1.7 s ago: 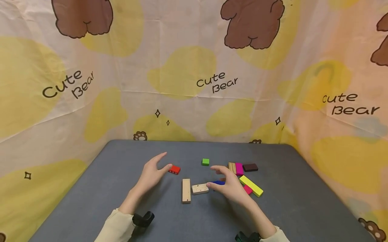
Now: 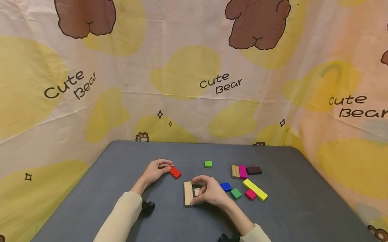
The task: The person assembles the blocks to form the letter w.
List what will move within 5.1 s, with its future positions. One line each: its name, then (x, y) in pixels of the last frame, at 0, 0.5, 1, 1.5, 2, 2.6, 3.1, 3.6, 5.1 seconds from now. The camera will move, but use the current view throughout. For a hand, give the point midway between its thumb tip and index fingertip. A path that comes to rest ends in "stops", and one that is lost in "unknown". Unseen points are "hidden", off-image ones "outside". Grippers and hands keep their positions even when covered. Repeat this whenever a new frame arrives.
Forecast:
long pale wooden block: (189, 194) (188, 193) (185, 192) (183, 190) stops
left hand: (169, 166) (169, 166) (169, 166) (170, 166) (170, 167) (171, 167) (171, 167) (171, 167) (177, 185)
right hand: (189, 192) (189, 192) (186, 193) (183, 192) stops

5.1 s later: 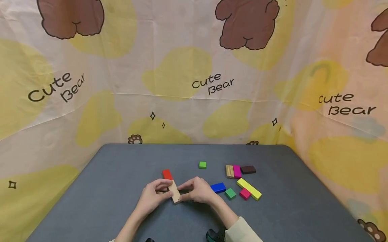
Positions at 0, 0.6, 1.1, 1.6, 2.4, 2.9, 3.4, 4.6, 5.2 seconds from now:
dark green square block: (230, 194) (230, 194) (230, 194) (230, 194) (229, 193) (228, 192) (221, 190) (186, 206) (185, 203)
right hand: (175, 195) (178, 193) (219, 183) (227, 194) (228, 193) (227, 192) (220, 192) (184, 207) (183, 206)

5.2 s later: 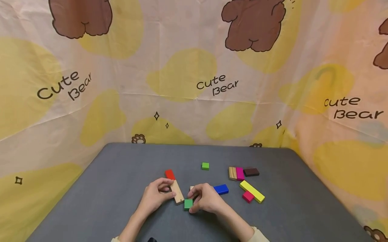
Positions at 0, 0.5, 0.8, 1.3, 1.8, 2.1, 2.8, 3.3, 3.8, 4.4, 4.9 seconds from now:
short speckled wooden block: (193, 189) (193, 189) (193, 189) (193, 189) (200, 191) (200, 192) (200, 196) (200, 197) (199, 201) (200, 195) (197, 195)
right hand: (187, 206) (187, 207) (187, 206) (200, 185) (200, 189) (201, 190) (201, 192) (197, 194) (197, 197) (197, 193) (195, 195)

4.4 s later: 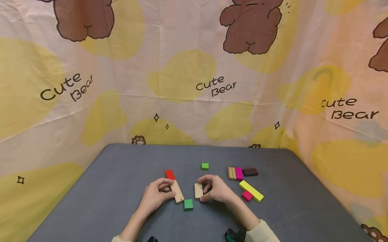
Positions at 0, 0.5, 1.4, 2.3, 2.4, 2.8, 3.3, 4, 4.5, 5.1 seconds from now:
blue rectangular block: (218, 189) (218, 189) (218, 189) (218, 189) (218, 189) (218, 189) (218, 189) (216, 192) (212, 198) (212, 195)
right hand: (197, 191) (195, 192) (194, 193) (194, 193) (194, 193) (205, 180) (218, 187) (217, 188) (210, 194) (210, 192)

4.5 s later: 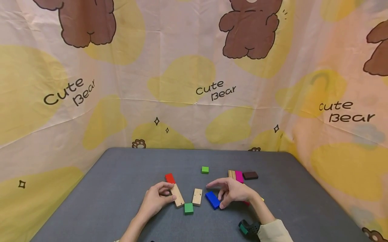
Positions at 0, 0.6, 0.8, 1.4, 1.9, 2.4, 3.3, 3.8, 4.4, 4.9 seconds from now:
blue rectangular block: (213, 200) (213, 197) (213, 196) (213, 194) (205, 179) (201, 181) stops
right hand: (211, 197) (211, 195) (211, 195) (211, 192) (204, 178) (200, 181) stops

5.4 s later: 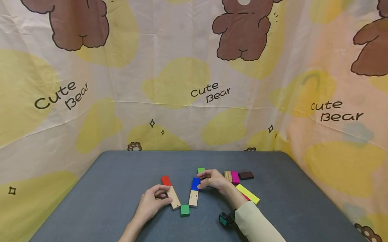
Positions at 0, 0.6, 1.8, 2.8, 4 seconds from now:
right hand: (195, 182) (198, 174) (199, 172) (200, 173) (204, 177)

